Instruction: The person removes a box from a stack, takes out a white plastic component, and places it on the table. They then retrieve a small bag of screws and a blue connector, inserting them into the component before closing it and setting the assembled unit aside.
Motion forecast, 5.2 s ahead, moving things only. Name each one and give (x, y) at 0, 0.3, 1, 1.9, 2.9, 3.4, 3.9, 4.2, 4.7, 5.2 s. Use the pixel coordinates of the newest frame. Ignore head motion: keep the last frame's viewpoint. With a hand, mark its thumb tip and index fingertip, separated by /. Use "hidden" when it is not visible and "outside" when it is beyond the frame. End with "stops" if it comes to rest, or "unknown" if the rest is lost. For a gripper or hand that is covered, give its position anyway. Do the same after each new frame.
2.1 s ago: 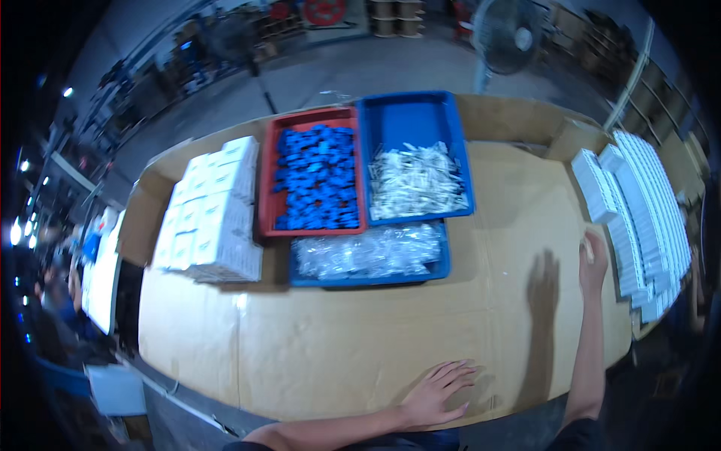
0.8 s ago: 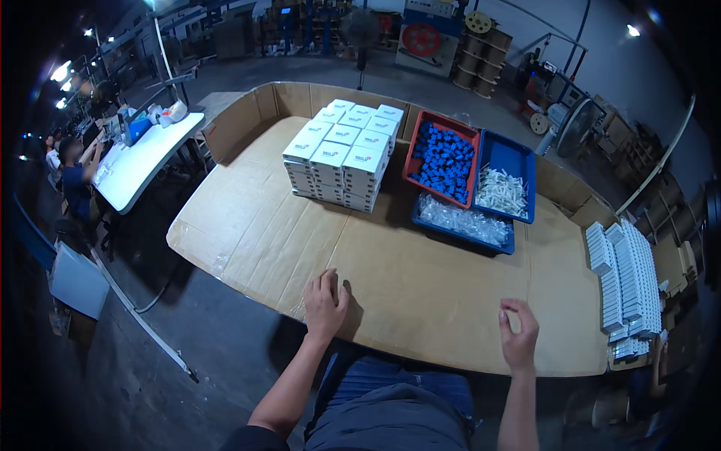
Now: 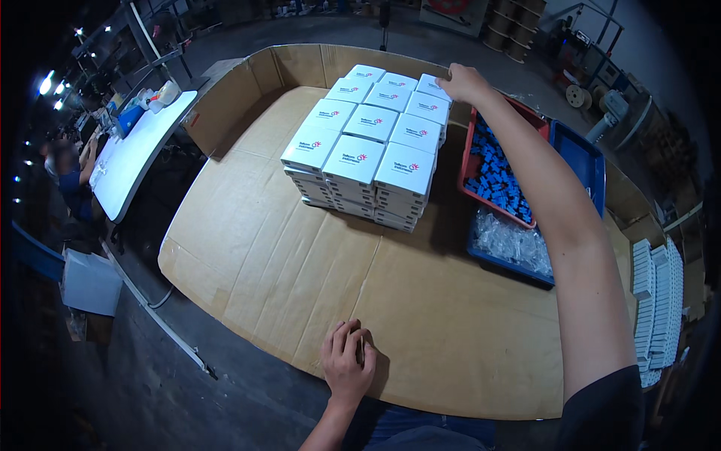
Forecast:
white plastic box base: (435, 89) (432, 93) (434, 38) (493, 348) (484, 372) (490, 373) (487, 381) stops
white square plastic lid: (434, 86) (431, 89) (448, 42) (500, 351) (492, 374) (497, 374) (495, 382) stops
left hand: (366, 345)/(363, 334) (365, 347)/(362, 334) (366, 347)/(362, 335) (374, 345)/(388, 330) (483, 366)/(487, 363) (486, 365)/(490, 360) (484, 374)/(488, 367) stops
right hand: (435, 81)/(452, 76) (413, 78)/(440, 79) (427, 51)/(467, 21) (486, 365)/(504, 322) (485, 397)/(493, 358) (496, 402)/(500, 359) (496, 407)/(499, 366) (500, 410)/(498, 368) (499, 412)/(495, 370) (498, 406)/(492, 366)

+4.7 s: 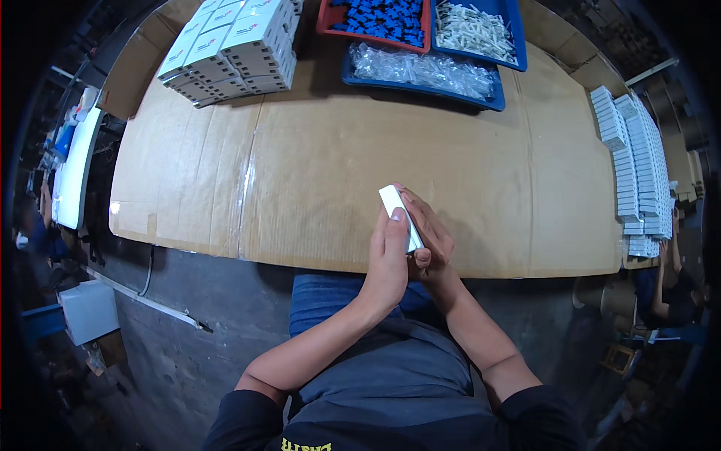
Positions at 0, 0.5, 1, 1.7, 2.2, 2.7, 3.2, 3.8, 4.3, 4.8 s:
white plastic box base: (399, 216) (398, 215) (397, 216) (384, 196) (381, 202) (379, 197) (384, 209) (379, 218) (384, 224) (384, 226)
white square plastic lid: (408, 215) (406, 214) (406, 216) (394, 196) (391, 199) (389, 194) (394, 204) (389, 206) (394, 213) (393, 216)
left hand: (395, 209)/(411, 204) (395, 207)/(410, 205) (392, 207)/(409, 204) (392, 199)/(382, 174) (392, 212)/(365, 169) (389, 211)/(363, 168) (410, 238)/(372, 174) (410, 263)/(370, 179) (401, 248)/(375, 188) (398, 252)/(372, 193)
right hand: (425, 249)/(404, 195) (422, 242)/(403, 192) (426, 245)/(404, 191) (394, 227)/(397, 194) (399, 232)/(392, 209) (400, 229)/(390, 201) (399, 210)/(386, 193) (390, 219)/(381, 199) (401, 223)/(381, 224) (406, 226)/(383, 247)

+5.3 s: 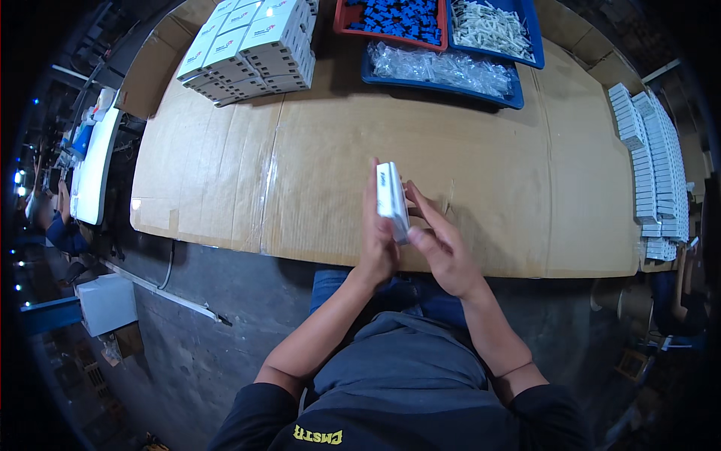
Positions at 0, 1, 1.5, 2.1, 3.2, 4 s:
white plastic box base: (388, 197) (413, 219) (381, 204) (389, 200) (396, 204) (393, 204)
white square plastic lid: (400, 201) (428, 222) (402, 203) stops
left hand: (377, 221)/(380, 167) (403, 204)/(432, 206) (384, 199)/(391, 176) (387, 195)/(408, 201) (411, 230)/(374, 169) (389, 214)/(384, 174)
right hand: (410, 231)/(410, 188) (418, 257)/(426, 197) (429, 227)/(420, 187) (412, 225)/(410, 195) (440, 207)/(424, 188) (401, 239)/(405, 198)

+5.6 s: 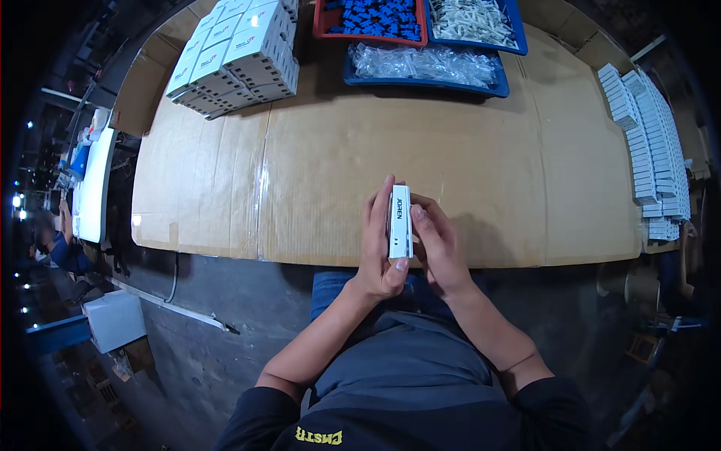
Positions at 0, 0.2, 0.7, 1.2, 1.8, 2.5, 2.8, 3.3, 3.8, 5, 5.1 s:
white plastic box base: (400, 221) (400, 216) (385, 224) (383, 222) (397, 219) (414, 220) (402, 220) (401, 237) (406, 248) (405, 236) (404, 235)
white square plastic lid: (409, 219) (409, 206) (396, 214) (394, 212) (417, 221) (427, 218) (413, 216) (412, 230) (419, 237) stops
left hand: (403, 252)/(381, 181) (411, 259)/(386, 182) (398, 252)/(373, 188) (396, 256)/(369, 187) (384, 207)/(415, 205) (401, 221)/(425, 217) (393, 211)/(415, 214) (434, 279)/(388, 197) (418, 285)/(396, 206) (380, 200)/(427, 200) (378, 200)/(427, 201)
right hand: (415, 207)/(402, 198) (401, 223)/(393, 197) (400, 230)/(387, 205) (406, 223)/(387, 204) (397, 257)/(413, 194) (439, 262)/(426, 190) (451, 206)/(424, 182) (422, 238)/(406, 210) (422, 259)/(403, 221) (411, 280)/(407, 213) (409, 280)/(404, 215)

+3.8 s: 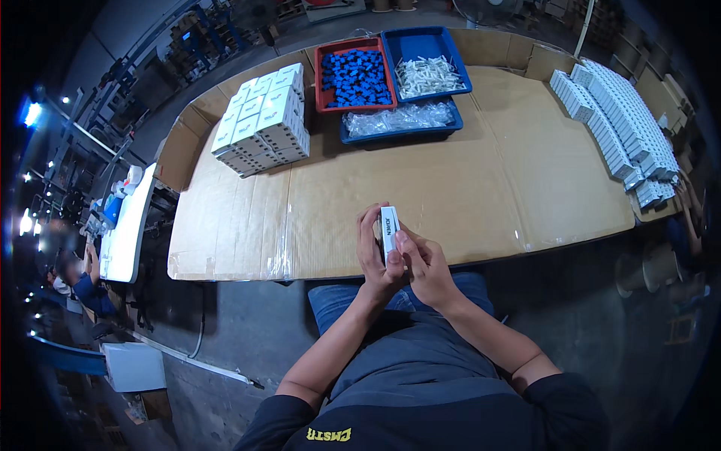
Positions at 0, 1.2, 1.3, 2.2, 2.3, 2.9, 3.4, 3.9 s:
white plastic box base: (389, 232) (390, 231) (389, 231) (379, 203) (375, 211) (381, 200) stops
white square plastic lid: (397, 223) (403, 231) (401, 231) (432, 191) (430, 208) (441, 187) stops
left hand: (397, 249)/(378, 207) (371, 212)/(410, 214) (370, 213)/(410, 215) (383, 214)/(366, 188) (378, 236)/(359, 200) (375, 227)/(366, 189) (376, 226)/(364, 183) (380, 225)/(358, 187)
right hand: (400, 236)/(387, 220) (400, 263)/(388, 213) (398, 264)/(386, 214) (438, 203)/(445, 186) (440, 231)/(442, 213) (448, 212)/(445, 198) (447, 198)/(446, 189) (445, 111)/(448, 110)

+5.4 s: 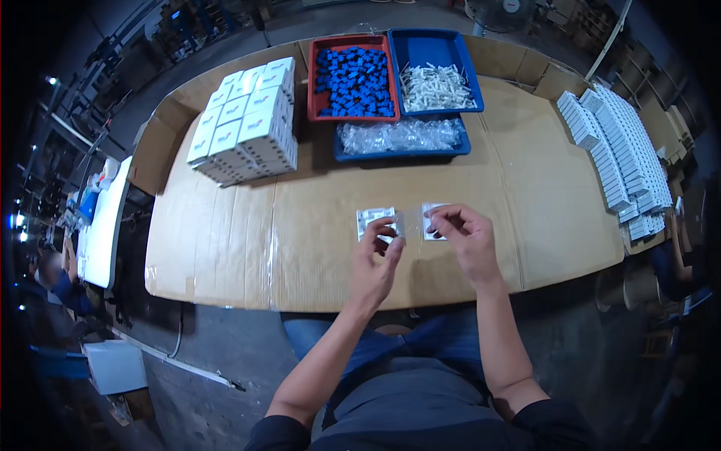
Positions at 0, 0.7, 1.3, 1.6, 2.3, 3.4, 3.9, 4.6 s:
small clear bag of screws: (429, 223) (407, 263) (406, 262) (399, 265) (396, 274) (398, 280) (397, 283) (396, 288)
left hand: (396, 240)/(393, 226) (394, 261)/(398, 261) (409, 281)/(399, 245) (397, 279)/(397, 250) (402, 282)/(402, 258) (392, 274)/(408, 275) (393, 277)/(406, 279) (387, 271)/(403, 278)
right hand: (437, 218)/(433, 216) (418, 268)/(413, 264) (415, 265)/(407, 260) (406, 271)/(399, 267) (403, 273)/(398, 271) (404, 276)/(396, 279) (400, 280)/(393, 281) (394, 273)/(385, 270)

